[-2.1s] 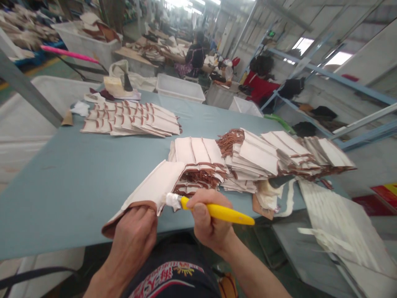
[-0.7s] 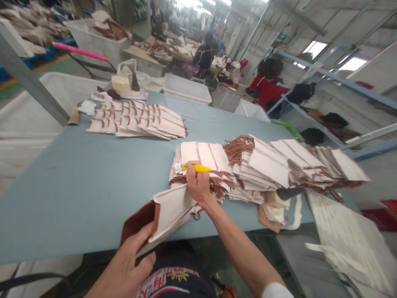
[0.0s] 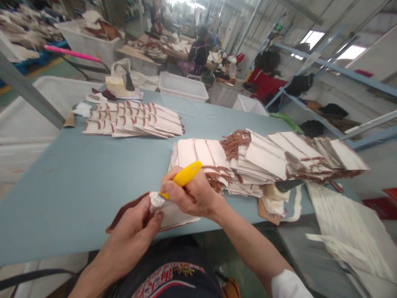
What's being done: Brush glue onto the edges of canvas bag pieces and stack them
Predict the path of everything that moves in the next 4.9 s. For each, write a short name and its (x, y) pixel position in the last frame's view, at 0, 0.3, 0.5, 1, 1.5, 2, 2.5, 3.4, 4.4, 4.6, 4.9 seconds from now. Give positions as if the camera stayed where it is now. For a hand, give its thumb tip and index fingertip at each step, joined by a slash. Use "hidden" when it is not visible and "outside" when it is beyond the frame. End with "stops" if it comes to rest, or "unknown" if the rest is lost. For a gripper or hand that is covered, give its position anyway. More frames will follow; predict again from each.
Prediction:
yellow-handled glue brush: (177, 181) (189, 191) (175, 182) (176, 257) (180, 268) (197, 235) (214, 198) (177, 207) (208, 190) (214, 185) (222, 169)
brown-trimmed canvas bag piece: (165, 215) (170, 218) (171, 216) (143, 197) (149, 193) (151, 194) (155, 198) (158, 217) (169, 212) (179, 204) (188, 192)
left hand: (163, 209)/(168, 204) (164, 211)/(170, 208) (164, 210)/(170, 203) (152, 216)/(157, 226) (146, 221)/(153, 234) (147, 224)/(155, 232) (152, 222)/(159, 228) (146, 223)/(150, 220) (163, 213)/(167, 207) (164, 204)/(170, 197) (174, 177)/(178, 174)
right hand: (165, 184)/(164, 197) (171, 190)/(169, 200) (165, 184)/(162, 193) (158, 245)/(160, 249) (158, 255)/(158, 260) (181, 233)/(173, 241) (203, 193)/(194, 198) (186, 191)/(177, 204) (202, 188)/(191, 182) (205, 183)/(196, 179) (211, 171)/(205, 170)

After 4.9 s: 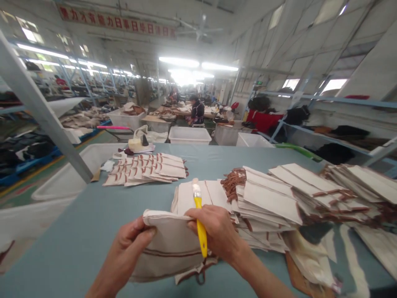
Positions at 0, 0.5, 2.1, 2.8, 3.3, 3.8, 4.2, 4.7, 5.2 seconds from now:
yellow-handled glue brush: (200, 217) (169, 182) (175, 144) (187, 158) (192, 158) (200, 159) (238, 222) outside (308, 289)
brown-trimmed canvas bag piece: (169, 244) (148, 208) (176, 174) (176, 171) (178, 173) (178, 168) stops
brown-trimmed canvas bag piece: hidden hidden hidden hidden hidden (187, 197) (187, 197) (187, 194) (194, 189)
left hand: (155, 228)/(163, 223) (133, 199)/(136, 195) (171, 173)/(169, 174) (170, 161)/(168, 162) (172, 161)/(170, 161) (171, 161)/(171, 162) (179, 181)/(179, 188) (204, 210)/(204, 205) (199, 197)/(198, 198)
right hand: (187, 220)/(186, 219) (165, 183)/(159, 183) (172, 147)/(174, 146) (184, 159)/(183, 160) (187, 159)/(187, 160) (193, 161)/(193, 162) (228, 220)/(225, 215) (275, 287)/(272, 277) (293, 284)/(288, 280)

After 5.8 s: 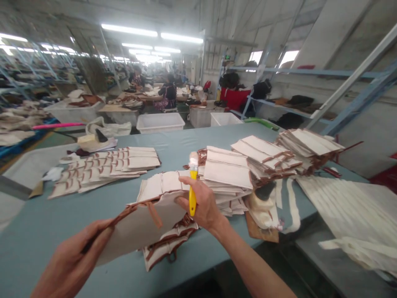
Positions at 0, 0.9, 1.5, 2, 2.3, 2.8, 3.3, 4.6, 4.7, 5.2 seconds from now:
yellow-handled glue brush: (193, 184) (164, 260) (153, 272) (158, 284) (182, 295) (199, 294) (232, 285) (159, 291) (162, 287) (165, 272)
brown-trimmed canvas bag piece: (143, 228) (134, 282) outside (136, 280) (153, 295) (170, 287) (183, 273) outside outside outside
left hand: (107, 231)/(115, 224) (102, 271)/(90, 262) outside outside/(132, 283) outside/(139, 295) outside/(171, 293) (150, 246)/(169, 246) outside/(162, 270) outside/(162, 271) outside/(156, 267)
right hand: (177, 198)/(179, 181) (152, 257)/(154, 259) (143, 272)/(141, 277) (141, 294)/(135, 293) outside outside outside/(221, 276) (148, 284)/(162, 297) (149, 280)/(162, 294) (157, 258)/(164, 273)

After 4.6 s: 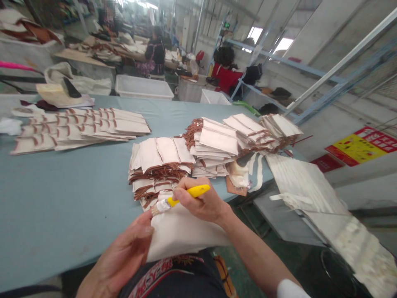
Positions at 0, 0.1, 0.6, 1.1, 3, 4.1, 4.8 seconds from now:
yellow-handled glue brush: (181, 197) (183, 195) (185, 186) (188, 178) (202, 191) (200, 184) (183, 213)
brown-trimmed canvas bag piece: (183, 232) (185, 231) (188, 230) (191, 233) (181, 220) (173, 206) (164, 193)
left hand: (158, 229)/(170, 199) (162, 233)/(169, 202) (163, 235)/(163, 201) (164, 234)/(165, 200) unknown
right hand: (174, 192)/(182, 202) (174, 189)/(181, 201) (180, 176)/(182, 189) (181, 171)/(186, 183) (203, 190)/(196, 189) (191, 189)/(187, 192) (165, 216)/(181, 222)

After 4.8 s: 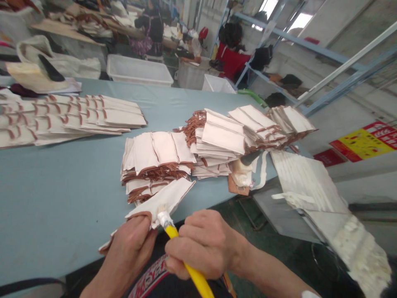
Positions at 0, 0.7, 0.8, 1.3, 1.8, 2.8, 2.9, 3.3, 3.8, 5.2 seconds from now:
yellow-handled glue brush: (181, 251) (201, 215) (187, 224) (201, 243) (220, 249) (191, 210) (200, 204) (209, 198) (206, 210) (209, 220)
brown-trimmed canvas bag piece: (158, 207) (159, 207) (163, 204) (164, 204) (163, 213) (168, 233) (171, 235) (176, 231) (176, 236) (185, 211)
left hand: (152, 225)/(149, 243) (149, 227)/(150, 244) (149, 228)/(151, 246) (150, 234)/(151, 255) (155, 241)/(163, 251) (163, 243)/(172, 218) (168, 240)/(174, 217) (166, 233)/(168, 222) (172, 233)/(167, 230) (183, 215)/(181, 226)
right hand: (156, 262)/(178, 260) (206, 209)/(190, 224) (200, 211)/(186, 227) (204, 229)/(191, 245) (208, 241)/(195, 243) (189, 212)/(176, 207) (199, 205)/(185, 201) (231, 191)/(207, 195) (225, 197)/(204, 206) (207, 215)/(198, 222)

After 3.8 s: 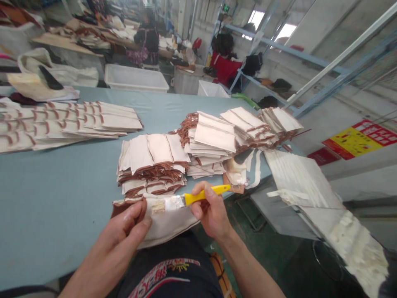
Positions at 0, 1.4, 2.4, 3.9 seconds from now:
yellow-handled glue brush: (192, 198) (195, 207) (203, 177) (193, 237)
brown-trimmed canvas bag piece: (165, 222) (176, 202) (186, 216) (158, 200)
left hand: (160, 218)/(158, 219) (173, 206)/(171, 217) (163, 215)/(166, 204) (152, 224)/(157, 232)
right hand: (207, 184)/(192, 196) (195, 204)/(185, 209) (193, 172)/(188, 184) (188, 235)/(178, 241)

